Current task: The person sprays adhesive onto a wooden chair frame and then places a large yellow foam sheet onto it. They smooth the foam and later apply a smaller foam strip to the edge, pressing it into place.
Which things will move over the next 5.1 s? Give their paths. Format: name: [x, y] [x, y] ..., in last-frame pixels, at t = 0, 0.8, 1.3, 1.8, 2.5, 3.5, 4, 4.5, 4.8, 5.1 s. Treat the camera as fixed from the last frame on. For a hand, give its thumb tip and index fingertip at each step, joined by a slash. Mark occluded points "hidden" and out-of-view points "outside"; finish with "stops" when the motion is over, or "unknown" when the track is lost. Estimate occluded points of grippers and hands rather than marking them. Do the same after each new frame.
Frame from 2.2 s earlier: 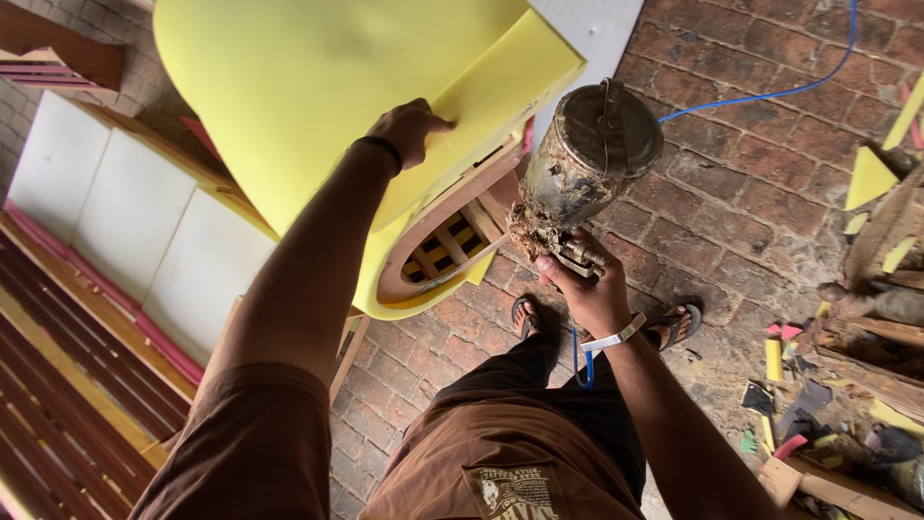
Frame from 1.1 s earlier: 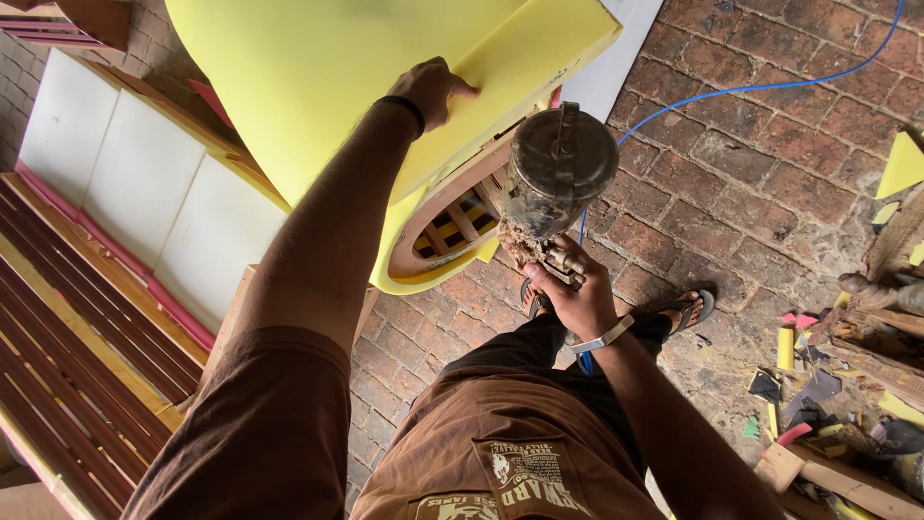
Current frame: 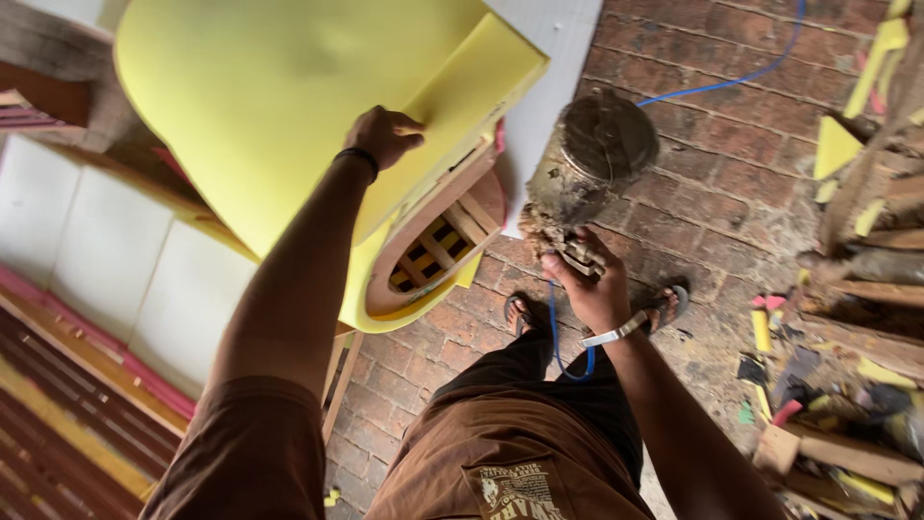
metal adhesive spray gun: [586, 170] outside outside [886, 260] stops
narrow yellow foam strip: [455, 118] [421, 117] [564, 164] [669, 190] [522, 182] [551, 182] [531, 193] [530, 208] [535, 217] [532, 221]
left hand: [415, 144]/[416, 126] [413, 134]/[394, 110] [544, 178]/[533, 131] [638, 216]/[656, 181] [434, 284]/[444, 281] [455, 275]/[465, 270] [492, 276]/[453, 263] [477, 279]/[464, 264] [473, 283]/[466, 274] [471, 285]/[462, 278]
right hand: [550, 257]/[556, 241] outside outside [758, 247]/[734, 228] [534, 200]/[528, 196] [558, 186]/[551, 183] [545, 194]/[537, 194] [542, 214]/[534, 205] [542, 225]/[536, 216] [536, 229]/[531, 219]

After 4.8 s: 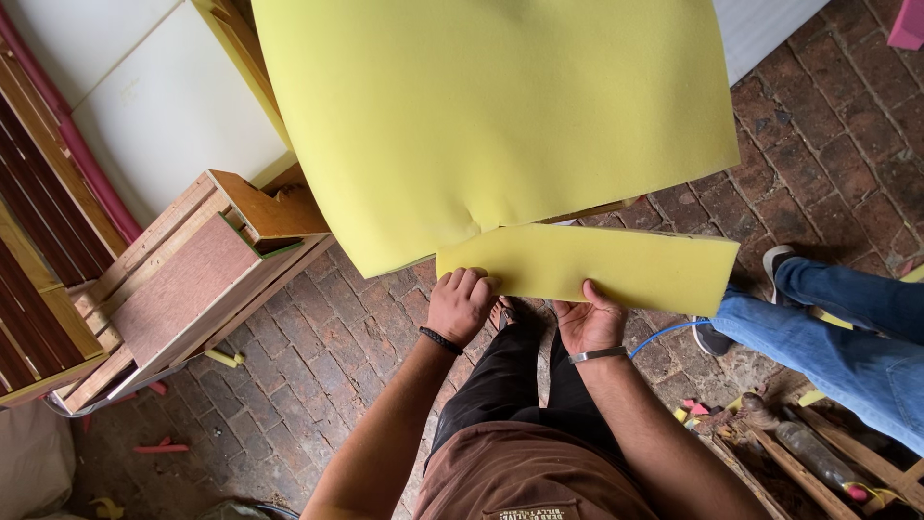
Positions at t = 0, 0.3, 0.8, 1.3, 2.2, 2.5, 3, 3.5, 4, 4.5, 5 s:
narrow yellow foam strip: [588, 267] [583, 271] [586, 248] [576, 241] [566, 256] [566, 237] [567, 230] [566, 242] [566, 246] [559, 245] [554, 244]
left hand: [493, 291]/[492, 281] [490, 290]/[486, 282] [487, 268]/[488, 260] [534, 281]/[543, 241] [509, 276]/[531, 251] [514, 263]/[530, 232] [525, 270]/[528, 234] [588, 180]/[583, 90] [583, 183]/[576, 92] stops
right hand: [589, 278]/[586, 261] [584, 283]/[581, 263] [581, 259]/[578, 248] [575, 253]/[567, 245] [562, 271]/[552, 261] [567, 249]/[557, 242] [566, 245]/[557, 238] [621, 240]/[608, 229] [614, 248]/[614, 230] [609, 242]/[611, 228] [611, 232]/[606, 224]

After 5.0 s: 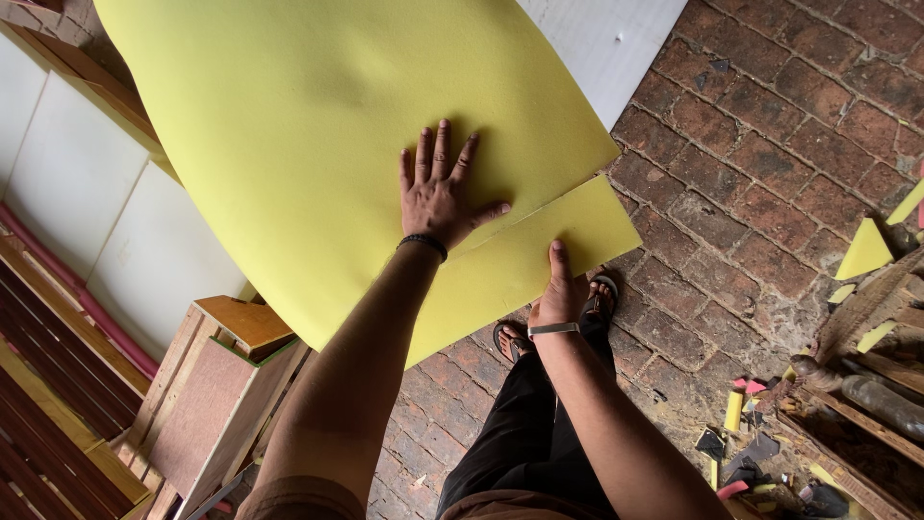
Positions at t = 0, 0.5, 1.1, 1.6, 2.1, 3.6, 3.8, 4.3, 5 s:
narrow yellow foam strip: [513, 272] [503, 276] [504, 274] [506, 274] [504, 282] [535, 238] [536, 243] [545, 238] [540, 252]
left hand: [511, 211]/[472, 131] [508, 213]/[468, 134] [503, 214]/[466, 136] [500, 215]/[465, 137] [498, 224]/[461, 146] [458, 260]/[452, 233] [451, 265]/[434, 229] [453, 280]/[437, 250] [455, 277]/[429, 252]
right hand: [557, 244]/[561, 234] [560, 255]/[558, 241] [587, 231]/[584, 227] [598, 218]/[596, 217] [597, 244]/[594, 235] [464, 259]/[471, 253] [480, 268]/[484, 269] [461, 293]/[460, 293] [499, 308]/[496, 321]

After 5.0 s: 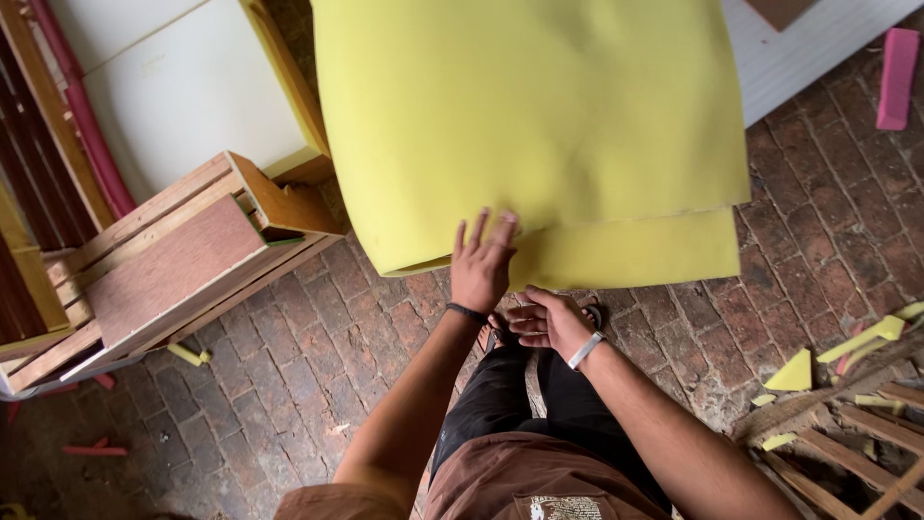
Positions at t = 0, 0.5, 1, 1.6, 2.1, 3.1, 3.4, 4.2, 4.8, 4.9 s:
narrow yellow foam strip: [609, 253] [603, 253] [592, 249] [558, 252] [556, 253] [600, 254] [605, 253] [624, 250] stops
left hand: [512, 245]/[507, 211] [536, 239]/[541, 220] [576, 227]/[576, 210] [593, 249]/[592, 232] [478, 274]/[469, 271] [483, 245]/[493, 255] [478, 232]/[477, 250] [535, 198]/[468, 225] [549, 231]/[494, 234] [556, 235]/[495, 231]
right hand: [532, 290]/[518, 301] [577, 297]/[560, 302] [592, 284]/[577, 289] [642, 242]/[637, 247] [581, 219]/[575, 211] [496, 195]/[471, 201] [495, 205]/[464, 208] [552, 194]/[503, 158] [545, 223]/[499, 207] [545, 228]/[498, 216]

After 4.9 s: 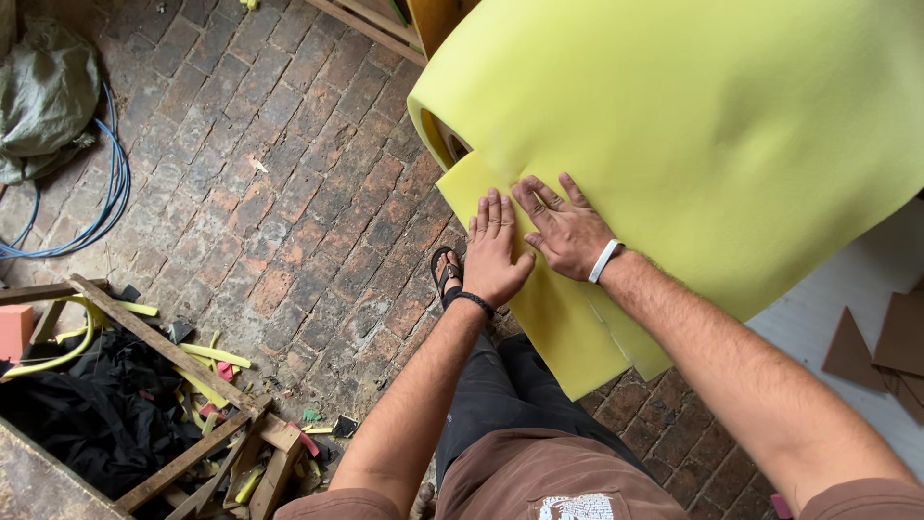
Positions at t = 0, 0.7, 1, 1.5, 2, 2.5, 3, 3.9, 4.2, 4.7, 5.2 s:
left hand: [528, 252]/[503, 194] [533, 263]/[508, 193] [539, 266]/[507, 210] [547, 272]/[516, 217] [561, 312]/[572, 274] [557, 302]/[560, 296] [549, 301]/[560, 257] [523, 187]/[516, 130] [560, 131]/[553, 66] [704, 146]/[730, 64] [685, 129]/[715, 57]
right hand: [529, 236]/[518, 185] [528, 230]/[510, 180] [552, 245]/[559, 192] [555, 271]/[552, 225] [588, 294]/[593, 260] [565, 330]/[580, 300] [585, 334]/[602, 304] [594, 240]/[646, 208] [618, 231]/[677, 224] [602, 236]/[662, 224] [746, 95]/[788, 76]

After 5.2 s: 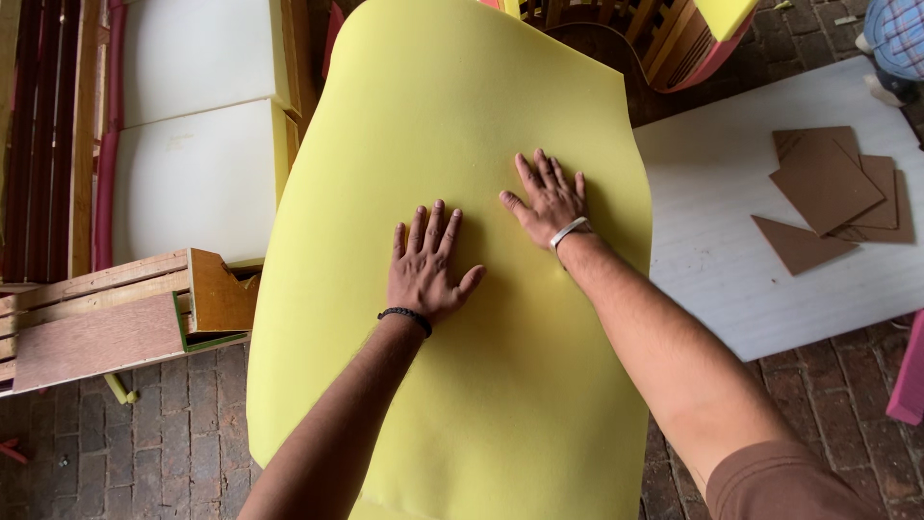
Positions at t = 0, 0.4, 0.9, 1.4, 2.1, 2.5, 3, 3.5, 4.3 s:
wooden chair frame covered with large yellow foam sheet: [455, 267] [455, 267] [455, 267] [476, 271] [532, 276] [578, 270] [640, 278] [639, 281] [638, 286]
left hand: [480, 267]/[452, 209] [477, 269]/[449, 209] [485, 266]/[456, 206] [340, 284]/[317, 256] [498, 335]/[427, 301] [539, 375]/[518, 318] [631, 395]/[616, 344] [626, 460]/[632, 412] [525, 307]/[491, 298]
right hand: [505, 195]/[523, 156] [510, 163]/[529, 132] [509, 294]/[533, 248] [528, 360]/[555, 311] [700, 357]/[722, 316] [700, 371]/[763, 322] [747, 359]/[810, 325] [717, 414]/[785, 390] [738, 390]/[820, 387]

